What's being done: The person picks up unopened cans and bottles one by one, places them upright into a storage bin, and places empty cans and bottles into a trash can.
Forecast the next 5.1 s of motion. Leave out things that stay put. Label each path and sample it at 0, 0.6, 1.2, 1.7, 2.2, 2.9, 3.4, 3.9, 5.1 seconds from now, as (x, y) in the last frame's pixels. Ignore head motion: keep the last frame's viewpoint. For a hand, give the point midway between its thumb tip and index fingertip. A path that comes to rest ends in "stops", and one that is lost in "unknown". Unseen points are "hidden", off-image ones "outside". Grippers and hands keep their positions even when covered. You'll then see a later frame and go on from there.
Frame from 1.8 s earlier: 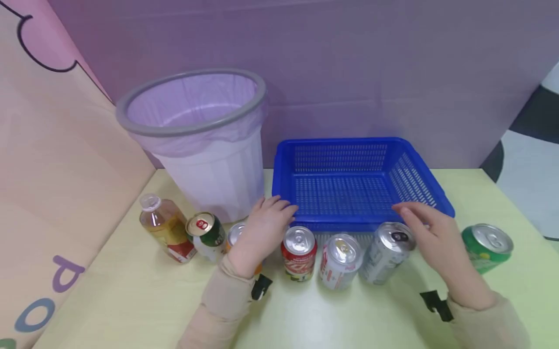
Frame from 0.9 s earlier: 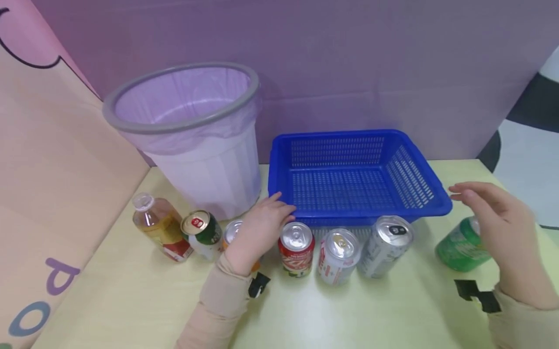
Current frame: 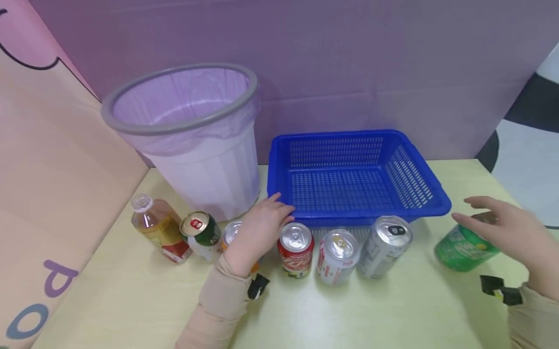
green soda can: (466, 244) (466, 244) (464, 245) (463, 243) (463, 245) (461, 234) (471, 226) (486, 221) (451, 184)
right hand: (462, 209) (460, 222) (462, 233) (464, 235) (462, 234) (464, 224) (472, 212) (491, 201) (463, 168)

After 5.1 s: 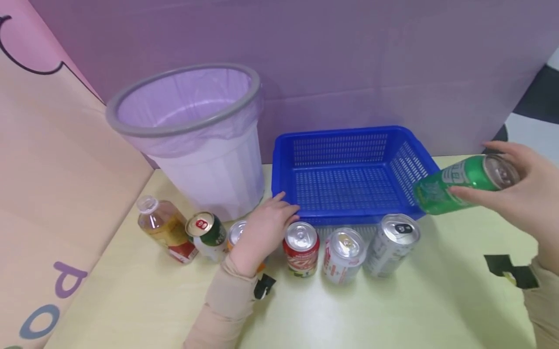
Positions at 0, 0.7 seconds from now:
green soda can: (465, 183) (425, 162)
right hand: (471, 164) (423, 150)

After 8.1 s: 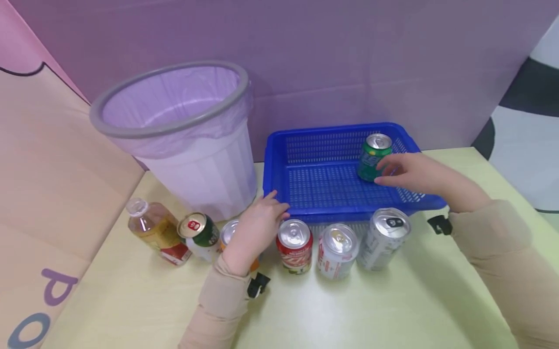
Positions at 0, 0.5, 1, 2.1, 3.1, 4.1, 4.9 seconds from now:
right hand: (375, 176) (385, 187) (398, 195) (382, 224) (373, 230) stops

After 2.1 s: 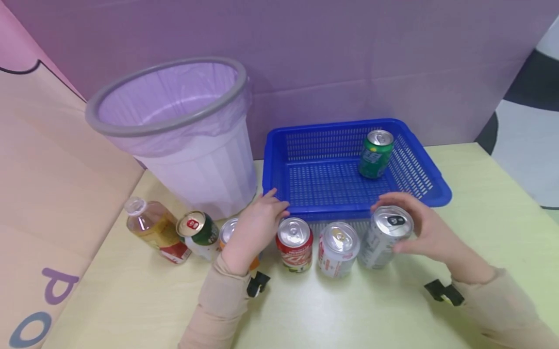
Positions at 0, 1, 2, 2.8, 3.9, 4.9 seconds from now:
tall silver can: (385, 238) (384, 238) (384, 238) (384, 238) (397, 233) (418, 201)
right hand: (383, 222) (374, 229) (374, 227) (375, 226) (387, 221) (413, 178)

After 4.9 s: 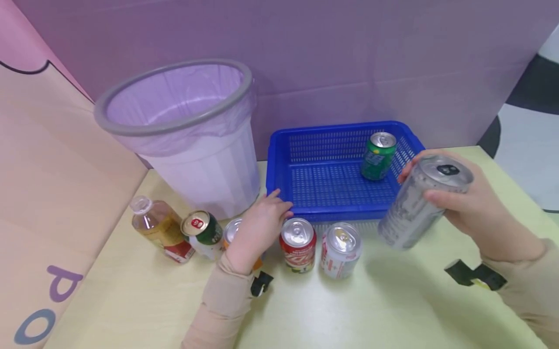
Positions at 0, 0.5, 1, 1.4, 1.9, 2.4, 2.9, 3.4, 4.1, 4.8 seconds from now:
tall silver can: (421, 202) (414, 174) (403, 160) (398, 160) (391, 170) (389, 172) (384, 175) (390, 174) stops
right hand: (416, 179) (414, 146) (405, 131) (391, 137) (382, 150) (382, 155) (381, 156) (386, 153) (392, 154) (391, 155)

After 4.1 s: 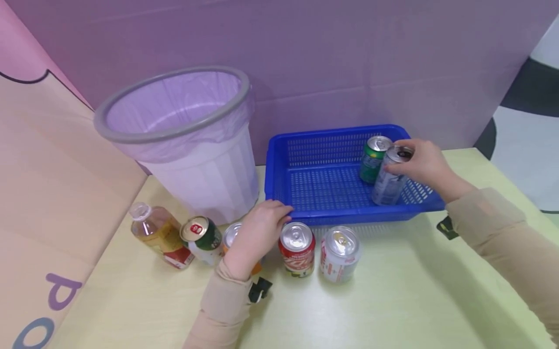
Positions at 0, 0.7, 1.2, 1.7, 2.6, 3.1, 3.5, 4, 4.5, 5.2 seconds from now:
right hand: (389, 157) (388, 157) (390, 155) (398, 153) (409, 166) (407, 178) (405, 182) (405, 186) (404, 184) (370, 207)

